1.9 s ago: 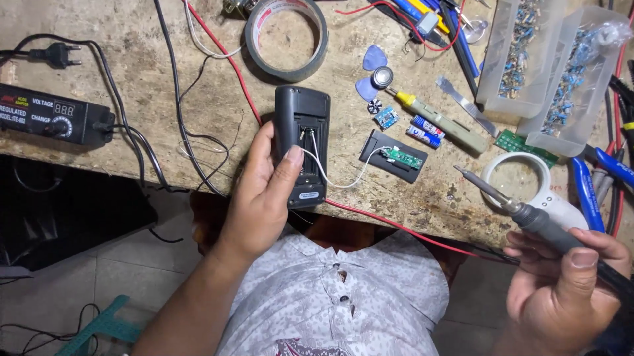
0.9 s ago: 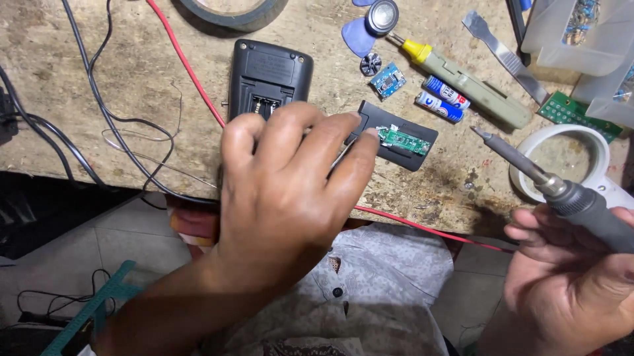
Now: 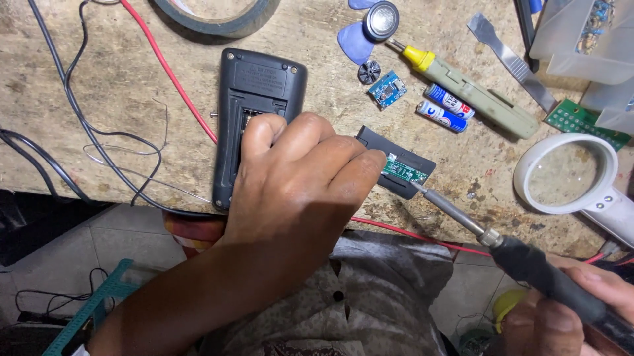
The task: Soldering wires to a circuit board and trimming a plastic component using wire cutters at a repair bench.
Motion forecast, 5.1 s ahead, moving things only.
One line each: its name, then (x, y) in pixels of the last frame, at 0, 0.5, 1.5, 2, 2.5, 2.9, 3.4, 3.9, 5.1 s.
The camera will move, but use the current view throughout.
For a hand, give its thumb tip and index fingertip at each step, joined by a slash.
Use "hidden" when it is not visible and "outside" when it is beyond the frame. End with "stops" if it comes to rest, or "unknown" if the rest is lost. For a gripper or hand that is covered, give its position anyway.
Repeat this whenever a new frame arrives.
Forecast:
soldering iron: (527, 264) (500, 271) (491, 257) (481, 251) (475, 248) (473, 245) (469, 241) (469, 241) (487, 245)
black battery cover with green circuit board: (397, 165) (393, 162) (384, 168) (385, 164) (376, 161) stops
pair of white wires: hidden hidden hidden (268, 135) (259, 147) (261, 149) (259, 149) (258, 147) (248, 142)
left hand: (349, 157)/(366, 168) (342, 167)/(374, 161) (349, 172)/(366, 174) (343, 174)/(354, 160) (335, 172)/(349, 161) (331, 182)/(349, 163) (335, 183)/(347, 165) (330, 182)/(345, 164) (330, 169)/(345, 161)
right hand: (566, 301)/(585, 269) (550, 318)/(552, 286) (526, 276)/(553, 273) (510, 273)/(531, 263) (502, 269)/(531, 254) (496, 260)/(524, 247) (493, 259)/(523, 246) (495, 262)/(519, 247) (537, 266)/(544, 245)

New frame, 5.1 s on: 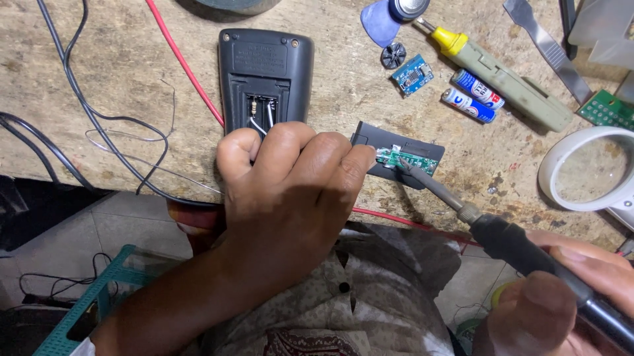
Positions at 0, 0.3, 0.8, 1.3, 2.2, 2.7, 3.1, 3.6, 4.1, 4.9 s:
soldering iron: (509, 242) (505, 229) (504, 223) (502, 222) outside (497, 152) (491, 174) (452, 197) (511, 223) (512, 207)
black battery cover with green circuit board: (399, 154) (401, 155) (401, 155) (399, 154) (414, 169) (403, 164) (390, 140) stops
pair of white wires: (261, 129) (262, 128) (263, 130) (262, 130) (280, 142) (278, 210) (287, 213) (280, 237) (280, 192) (286, 204)
left hand: (345, 160)/(364, 151) (345, 162)/(365, 154) (348, 162)/(365, 155) (342, 163)/(364, 153) (389, 215)/(408, 209) (332, 267)/(358, 272) (371, 274)/(375, 269) (314, 283)/(331, 291) (357, 236)/(358, 231) (357, 264)/(369, 233)
right hand: (567, 266)/(570, 243) (550, 249)/(562, 230) (550, 241)/(553, 227) (546, 245)/(557, 228) (496, 226)/(601, 253) (420, 206)/(457, 183) (398, 207)/(444, 192) (385, 230)/(408, 233) (406, 243)/(466, 264) (401, 245)/(483, 261)

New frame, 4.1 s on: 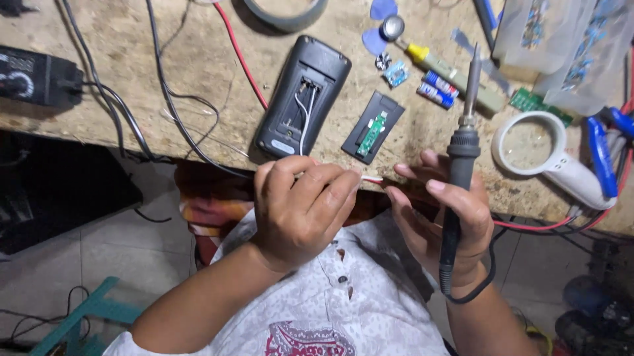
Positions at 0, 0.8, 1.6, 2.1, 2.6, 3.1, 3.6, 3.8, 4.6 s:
soldering iron: (462, 163) (460, 150) (452, 148) (459, 154) (470, 132) (461, 126) (457, 141) (458, 129) (449, 121)
left hand: (357, 176)/(357, 173) (358, 183)/(365, 170) (378, 183)/(369, 189) (361, 190)/(363, 186) (351, 173)/(357, 171) (354, 184)/(360, 177) (355, 179)/(359, 178) (352, 180)/(357, 181) (344, 157)/(355, 146)
right hand: (393, 199)/(434, 189) (389, 199)/(444, 183) (385, 195)/(430, 181) (393, 205)/(433, 188) (395, 187)/(452, 163) (386, 180)/(437, 154) (387, 205)/(430, 173) (392, 181)/(435, 165) (388, 172)/(429, 154)

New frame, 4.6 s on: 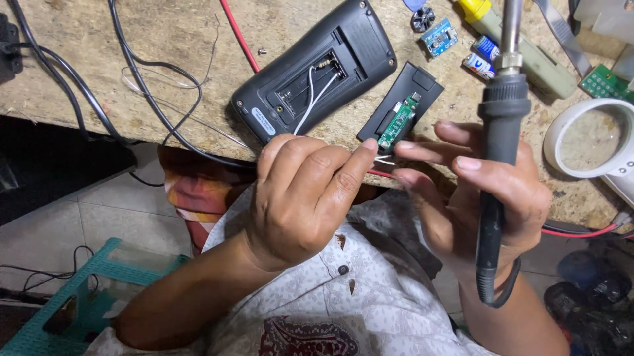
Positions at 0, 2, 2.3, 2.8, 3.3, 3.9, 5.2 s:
soldering iron: (502, 121) (498, 249) (506, 236) (494, 207) (480, 197) (478, 197) hidden
pair of white wires: (298, 129) (305, 93) stops
left hand: (358, 161)/(371, 145) (329, 143)/(341, 153) stops
right hand: (409, 175)/(471, 166) (538, 303)/(546, 257) (568, 290)/(563, 237) (556, 240)/(544, 209) (535, 219)/(525, 197) (532, 216)/(521, 196) (564, 233)/(556, 226)

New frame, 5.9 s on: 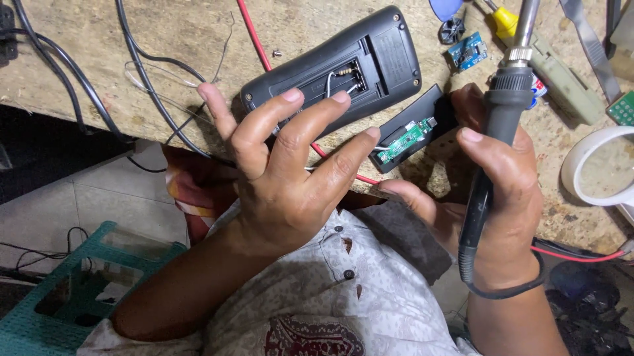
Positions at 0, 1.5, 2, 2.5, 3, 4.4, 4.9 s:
soldering iron: (505, 109) (496, 111) (519, 100) (525, 93) (504, 104) (567, 257) (529, 218)
black battery cover with green circuit board: (410, 131) (407, 134) (413, 136) (415, 138) stops
pair of white wires: (329, 91) (325, 118) (326, 117) (327, 115) (329, 113) (308, 130) (308, 131)
left hand: (373, 133)/(372, 139) (367, 151)/(377, 158) (376, 145)/(385, 151) (366, 139)/(384, 160) (381, 157)/(390, 169) (366, 156)/(378, 165) (374, 157)/(381, 166)
right hand: (389, 190)/(473, 140) (382, 170)/(461, 132) (400, 175)/(484, 123) (409, 177)/(494, 120) (403, 189)/(475, 137) (599, 274)/(592, 243) (595, 251)/(557, 212)

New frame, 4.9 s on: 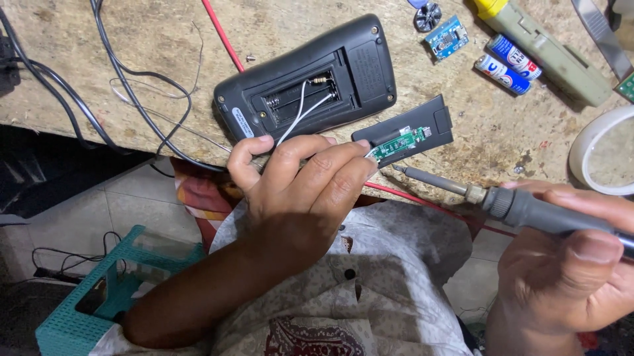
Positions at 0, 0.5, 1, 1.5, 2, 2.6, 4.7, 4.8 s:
soldering iron: (530, 212) (524, 195) (515, 192) (514, 191) (514, 193) (514, 195) outside outside
pair of white wires: (288, 132) (288, 131) (288, 130) (287, 130) (287, 131) (286, 131) (277, 103) (278, 111)
left hand: (357, 154)/(366, 163) (355, 154)/(366, 162) (359, 152)/(366, 160) (356, 153)/(367, 159) (349, 158)/(367, 159) (347, 164)/(366, 161) (342, 144)/(352, 142) (346, 141)/(357, 142)
right hand: (600, 247)/(564, 204) (584, 215)/(549, 186) (575, 214)/(543, 183) (576, 213)/(543, 184) (571, 217)/(544, 185) (570, 220)/(542, 188) outside outside

